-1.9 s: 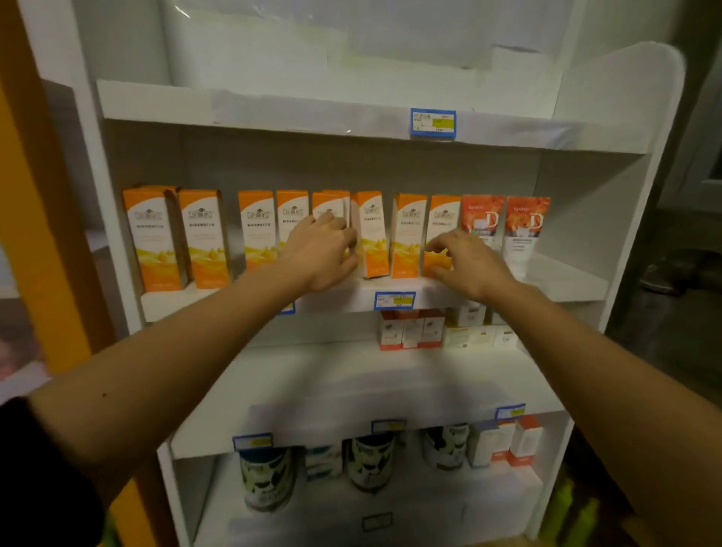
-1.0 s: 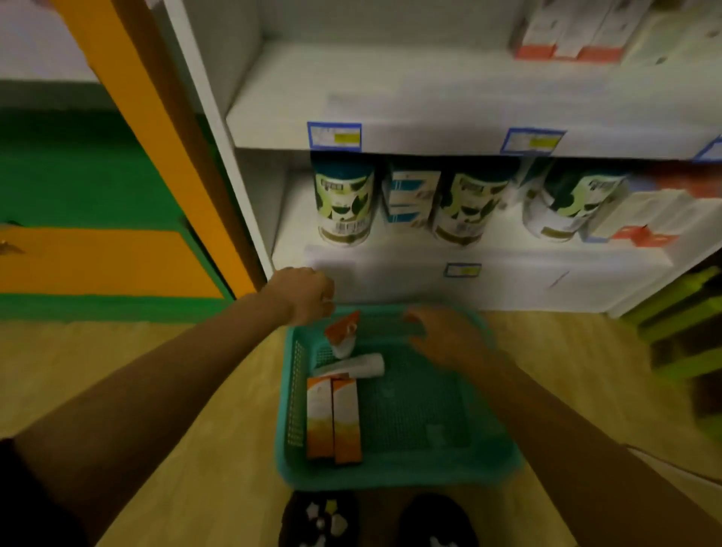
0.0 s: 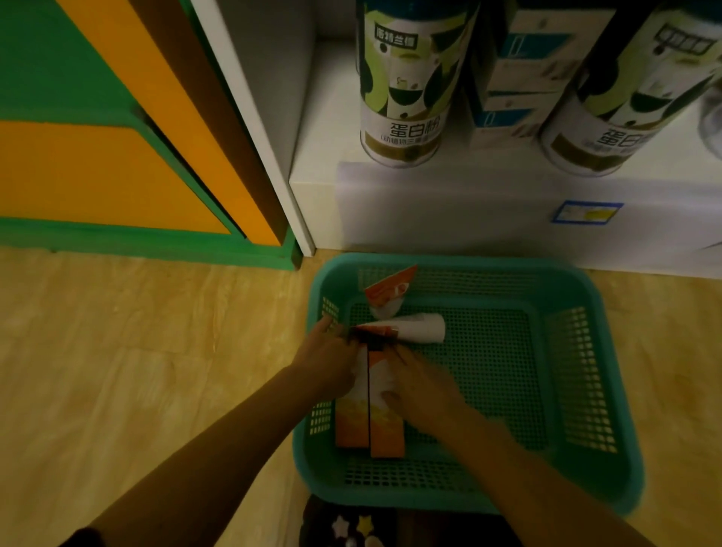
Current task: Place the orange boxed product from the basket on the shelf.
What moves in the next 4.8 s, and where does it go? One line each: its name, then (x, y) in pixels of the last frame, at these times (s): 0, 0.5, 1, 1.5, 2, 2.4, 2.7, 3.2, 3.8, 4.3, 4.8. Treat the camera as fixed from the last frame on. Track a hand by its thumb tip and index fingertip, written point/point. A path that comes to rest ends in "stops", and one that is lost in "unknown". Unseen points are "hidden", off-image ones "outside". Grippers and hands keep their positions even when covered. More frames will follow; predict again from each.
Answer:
orange and white box: (352, 400) (363, 414) (432, 321) hidden hidden hidden hidden hidden hidden hidden hidden
orange and white box: (386, 404) (401, 412) (579, 341) hidden hidden hidden hidden hidden hidden hidden hidden
left hand: (356, 365)/(358, 329) (367, 395)/(368, 364) (448, 293)/(429, 235) unknown
right hand: (380, 382)/(380, 333) (397, 388)/(398, 358) (586, 333)/(592, 265) unknown

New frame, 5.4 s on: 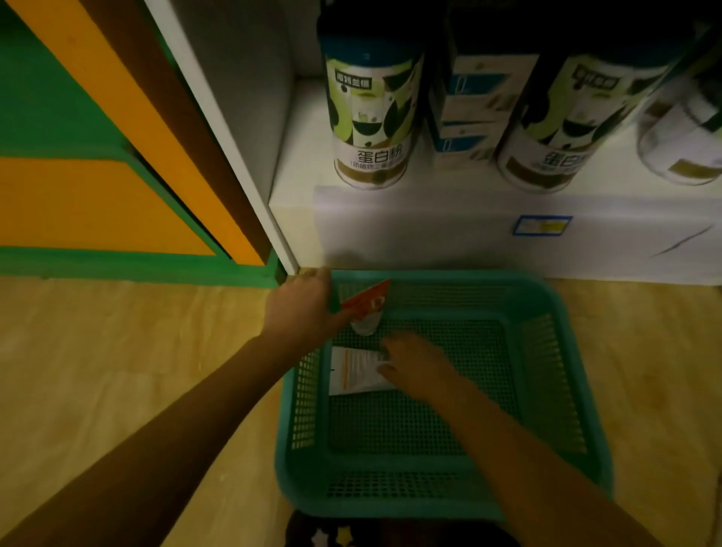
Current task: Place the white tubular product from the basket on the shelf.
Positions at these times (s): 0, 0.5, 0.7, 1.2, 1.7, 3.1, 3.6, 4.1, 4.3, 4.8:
white tube with red top: (367, 308) (374, 308) (374, 311) (378, 325) (388, 327) hidden hidden hidden hidden hidden
white tube with red top: (363, 371) (375, 380) (412, 405) (478, 451) (506, 463) hidden hidden hidden hidden hidden
left hand: (364, 303)/(326, 290) (367, 298)/(357, 303) (369, 298)/(353, 306) (373, 310)/(358, 320) (389, 300)/(365, 315) unknown
right hand: (377, 361)/(384, 346) (377, 382)/(388, 356) (389, 379)/(400, 370) (400, 431)/(397, 403) (463, 396)/(469, 356) unknown

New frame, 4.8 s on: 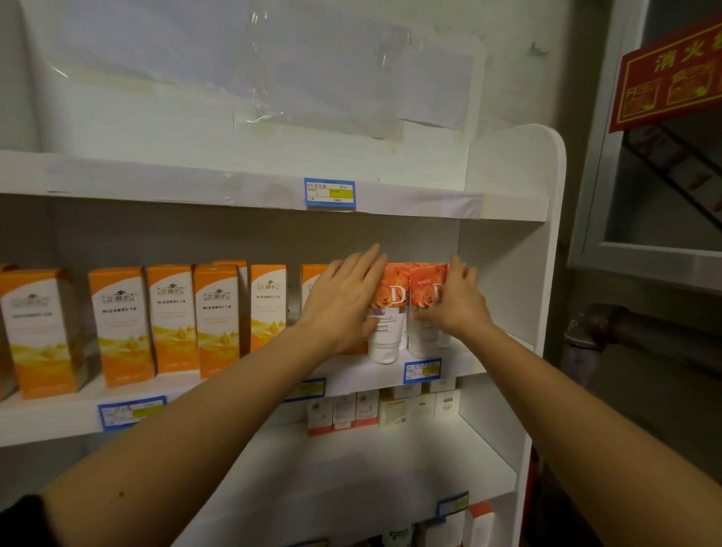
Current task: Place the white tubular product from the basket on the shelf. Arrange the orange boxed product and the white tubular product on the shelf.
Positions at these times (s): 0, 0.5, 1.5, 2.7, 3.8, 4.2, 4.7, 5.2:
white tube with red top: (387, 315) (342, 315) stops
white tube with red top: (425, 311) (405, 283) stops
orange and white box: (41, 333) (41, 333) (61, 333) (45, 321) hidden hidden hidden hidden
orange and white box: (122, 326) (122, 326) (108, 326) (9, 317) outside stops
orange and white box: (173, 318) (173, 318) (173, 318) (173, 318) (173, 318) (171, 318) (107, 305) (94, 317)
left hand: (389, 307)/(389, 244) (236, 323)/(236, 291) (37, 283)/(54, 273) (3, 244)/(38, 229) (141, 267)/(151, 269) (163, 277)/(161, 269) (102, 255)/(113, 247) (86, 265)/(97, 264)
right hand: (407, 306)/(451, 254) (338, 310)/(340, 291) (113, 286)/(124, 260) (40, 277)/(60, 254) (190, 277)/(200, 242) (209, 290)/(208, 263) stops

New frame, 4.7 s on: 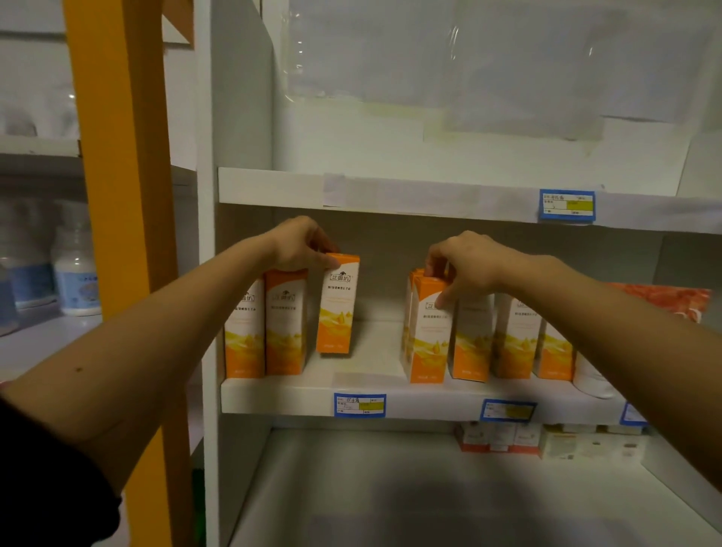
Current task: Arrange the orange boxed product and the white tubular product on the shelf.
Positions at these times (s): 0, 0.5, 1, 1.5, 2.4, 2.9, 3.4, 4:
orange and white box: (430, 330) (430, 331) (427, 330) (397, 320) (320, 322) (325, 331) stops
orange and white box: (472, 335) (472, 335) (472, 335) (472, 335) (472, 335) (472, 335) (486, 328) (489, 332)
orange and white box: (337, 305) (325, 314) (324, 314) (323, 314) hidden hidden hidden hidden
left hand: (339, 260)/(339, 252) (324, 268)/(324, 267) (319, 270)/(323, 266) (320, 262)/(318, 269) (279, 243)/(295, 234) (346, 254)/(355, 243) (433, 284)/(422, 275) (415, 284)/(406, 271)
right hand: (433, 301)/(425, 272) (429, 299)/(422, 269) (425, 296)/(420, 270) (397, 284)/(396, 260) (319, 286)/(321, 262) (451, 273)/(440, 251) (475, 295)/(474, 280) (481, 296)/(479, 276)

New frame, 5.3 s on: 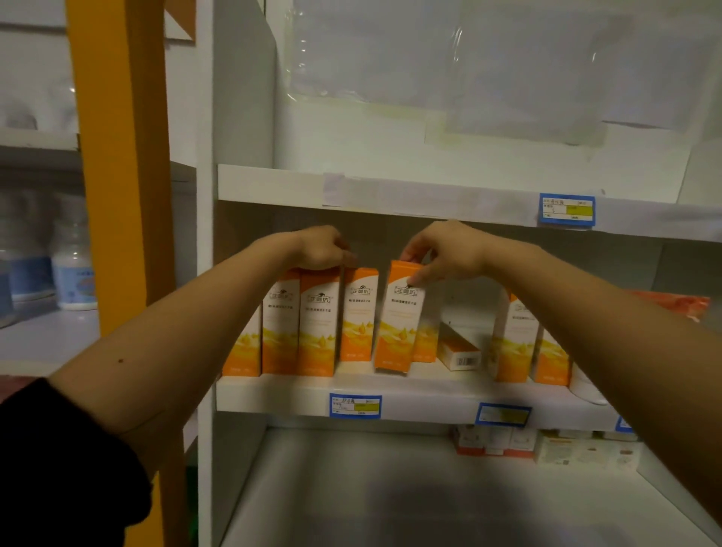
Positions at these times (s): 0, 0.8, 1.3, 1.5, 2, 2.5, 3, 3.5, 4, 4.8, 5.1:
orange and white box: (398, 317) (363, 324) stops
orange and white box: (428, 325) (428, 325) (428, 325) (429, 318) (419, 311) (398, 295) (393, 293) (395, 307) (391, 315) (392, 274) hidden
orange and white box: (457, 347) (457, 347) (457, 347) (457, 347) (457, 347) (451, 343) (447, 334) (455, 324) (450, 321) (397, 324) (394, 323)
left hand: (358, 257)/(349, 257) (335, 242)/(333, 239) (427, 266)/(415, 245) (440, 280)/(424, 270) (432, 278)/(423, 268) (410, 264)/(405, 250) (405, 265)/(400, 249) (406, 274)/(401, 264) (403, 283)/(398, 279) (366, 249)/(357, 247) (365, 251)/(356, 249)
right hand: (406, 280)/(400, 260) (383, 271)/(378, 251) (520, 268)/(510, 249) (537, 274)/(524, 254) (496, 262)/(483, 251) (431, 308)/(443, 308) (432, 311)/(448, 308) (431, 301)/(467, 270) (426, 299)/(468, 266) (378, 309)/(414, 282) (388, 319)/(408, 292)

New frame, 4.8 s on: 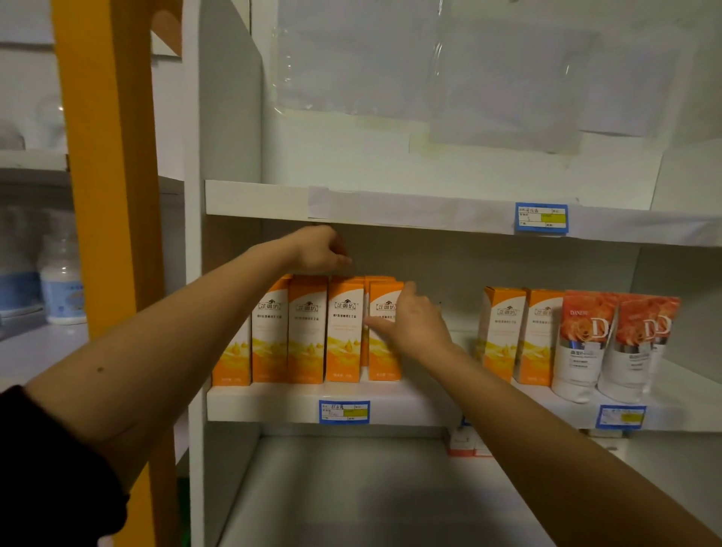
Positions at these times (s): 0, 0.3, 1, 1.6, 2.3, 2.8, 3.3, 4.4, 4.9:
orange and white box: (501, 334) (501, 334) (501, 334) (505, 334) (429, 305) (417, 322) (412, 322) hidden hidden
orange and white box: (539, 336) (539, 336) (539, 336) (539, 336) (547, 331) (485, 330) (441, 329) (417, 339) (417, 339)
orange and white box: (232, 352) (232, 352) (232, 352) (232, 352) (232, 352) (232, 352) (232, 352) (232, 352) (214, 329)
left hand: (352, 258)/(344, 256) (351, 260)/(343, 258) (437, 272)/(418, 273) (502, 296)/(489, 289) (433, 267)/(426, 259) (415, 284)/(409, 280) (395, 258)/(386, 262) (253, 298)/(263, 269) (231, 300)/(248, 276)
right hand: (364, 316)/(399, 289) (375, 325)/(394, 298) (509, 292)/(505, 275) (556, 284)/(548, 274) (527, 306)/(513, 286) (474, 297)/(463, 275) (433, 296)/(422, 273) (309, 300)/(317, 249) (305, 303)/(311, 277)

